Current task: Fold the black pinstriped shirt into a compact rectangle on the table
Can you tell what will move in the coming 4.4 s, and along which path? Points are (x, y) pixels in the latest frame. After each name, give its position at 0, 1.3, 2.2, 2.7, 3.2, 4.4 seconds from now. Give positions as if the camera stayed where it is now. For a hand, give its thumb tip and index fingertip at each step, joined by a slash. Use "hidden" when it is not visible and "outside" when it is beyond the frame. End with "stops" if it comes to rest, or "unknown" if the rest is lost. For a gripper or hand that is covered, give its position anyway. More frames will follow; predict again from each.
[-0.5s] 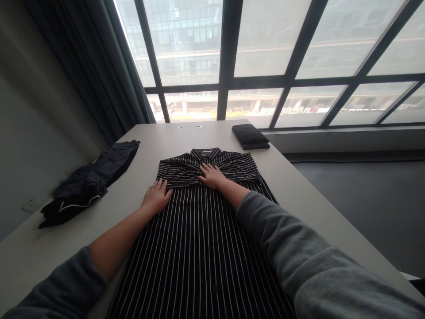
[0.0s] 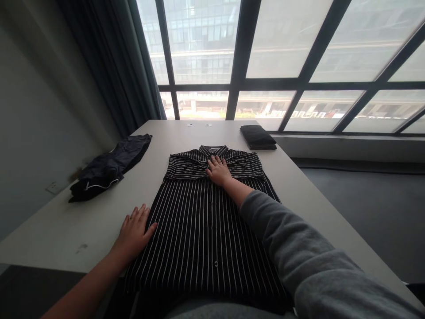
black pinstriped shirt: (212, 217) (201, 215) (220, 211) (221, 213) (221, 221) (213, 198)
left hand: (152, 222)/(148, 209) (129, 280)/(131, 283) (187, 309)/(193, 283) (175, 286)/(169, 300) (180, 286)/(183, 285) (195, 236)/(197, 214)
right hand: (205, 169)/(208, 160) (167, 162)/(170, 160) (203, 163)/(206, 160) (188, 178)/(188, 169) (192, 195)/(189, 183) (200, 159)/(204, 153)

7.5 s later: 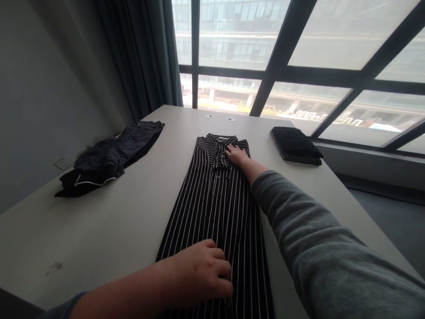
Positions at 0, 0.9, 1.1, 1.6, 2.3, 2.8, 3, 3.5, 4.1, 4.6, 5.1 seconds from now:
black pinstriped shirt: (216, 206) (215, 209) (215, 209) (215, 209) (215, 209) (213, 220) (213, 219) (212, 225) (213, 229) (213, 236) (213, 235)
left hand: (223, 288)/(220, 290) (220, 264)/(227, 249) (218, 263)/(226, 234) (188, 307)/(212, 276) outside outside outside outside outside outside outside
right hand: (225, 150)/(226, 145) (229, 165)/(232, 154) (223, 209)/(221, 189) outside/(218, 287) outside outside outside outside outside outside outside

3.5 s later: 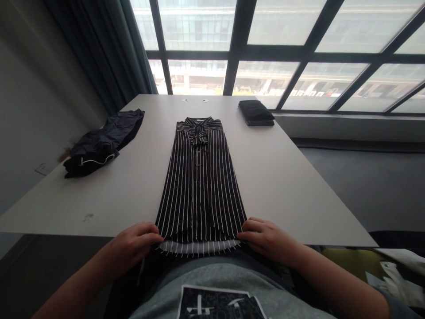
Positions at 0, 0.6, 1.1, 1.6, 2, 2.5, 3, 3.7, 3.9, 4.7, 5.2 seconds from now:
black pinstriped shirt: (200, 180) (200, 180) (200, 182) (200, 182) (200, 181) (201, 160) (200, 161) (201, 159) (201, 160) (202, 180) (202, 183)
left hand: (145, 241)/(160, 243) (148, 245)/(158, 245) (147, 249)/(156, 248) (155, 237)/(165, 236) (153, 220)/(163, 218) (164, 167)/(166, 167) (166, 167)/(167, 166) (173, 186)/(173, 182) (168, 195)/(172, 193) (164, 220)/(170, 219) (171, 152)/(171, 149)
right hand: (245, 238)/(237, 239) (251, 239)/(244, 244) (252, 245)/(241, 244) (249, 239)/(230, 230) (249, 220)/(235, 218) (236, 164)/(232, 164) (232, 163)/(229, 163) (224, 202)/(218, 197) (238, 196)/(231, 194) (248, 221)/(240, 222) (231, 155)/(227, 149)

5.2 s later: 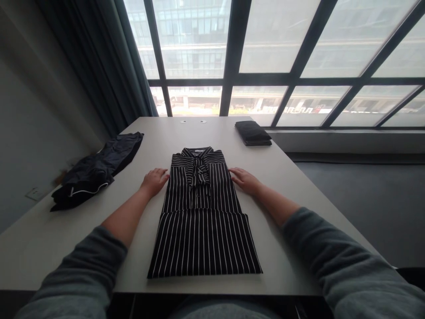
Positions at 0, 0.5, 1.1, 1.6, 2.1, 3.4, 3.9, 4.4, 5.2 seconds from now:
black pinstriped shirt: (202, 209) (201, 215) (203, 216) (202, 208) (203, 224) stops
left hand: (169, 176)/(169, 172) (178, 158)/(175, 151) (182, 154)/(180, 152) (180, 151)/(175, 149) (172, 186)/(176, 184) (172, 175)/(174, 169) (172, 172)/(174, 169) (171, 172)/(173, 169) (167, 182)/(174, 179)

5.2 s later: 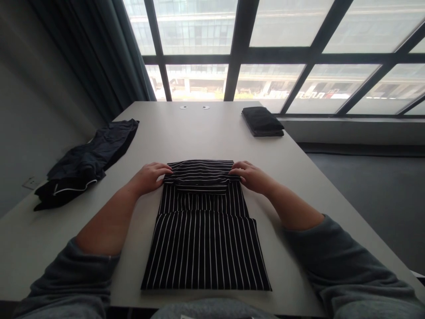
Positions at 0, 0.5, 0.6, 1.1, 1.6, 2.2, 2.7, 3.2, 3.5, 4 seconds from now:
left hand: (165, 178)/(173, 175) (171, 185)/(178, 177) (175, 185)/(182, 180) (181, 185)/(185, 183) (190, 183)/(188, 170) (189, 185)/(189, 170) (174, 174)/(165, 159) (175, 171)/(168, 167) (176, 167)/(170, 162) (174, 167)/(171, 164)
right hand: (241, 175)/(228, 175) (239, 179)/(234, 179) (238, 180)/(234, 181) (239, 178)/(229, 179) (215, 185)/(212, 170) (215, 187)/(211, 172) (226, 174)/(232, 164) (227, 171)/(231, 159) (228, 164)/(226, 157) (228, 168)/(226, 156)

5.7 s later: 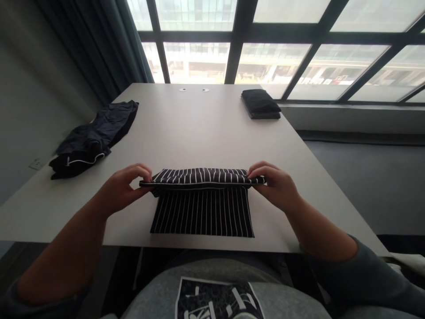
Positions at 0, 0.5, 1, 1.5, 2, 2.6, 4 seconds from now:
black pinstriped shirt: (202, 198) (202, 208) (202, 214) (202, 208) (204, 200) (204, 200) (203, 214)
left hand: (153, 185)/(147, 184) (149, 229)/(153, 231) (143, 238)/(148, 239) (166, 229)/(173, 228) (186, 199)/(184, 196) (203, 207)/(202, 187) (155, 221)/(156, 221)
right hand: (250, 182)/(249, 180) (259, 225)/(245, 227) (257, 243)/(247, 241) (251, 232)/(243, 232) (246, 204)/(232, 192) (211, 203)/(212, 184) (163, 199)/(159, 202)

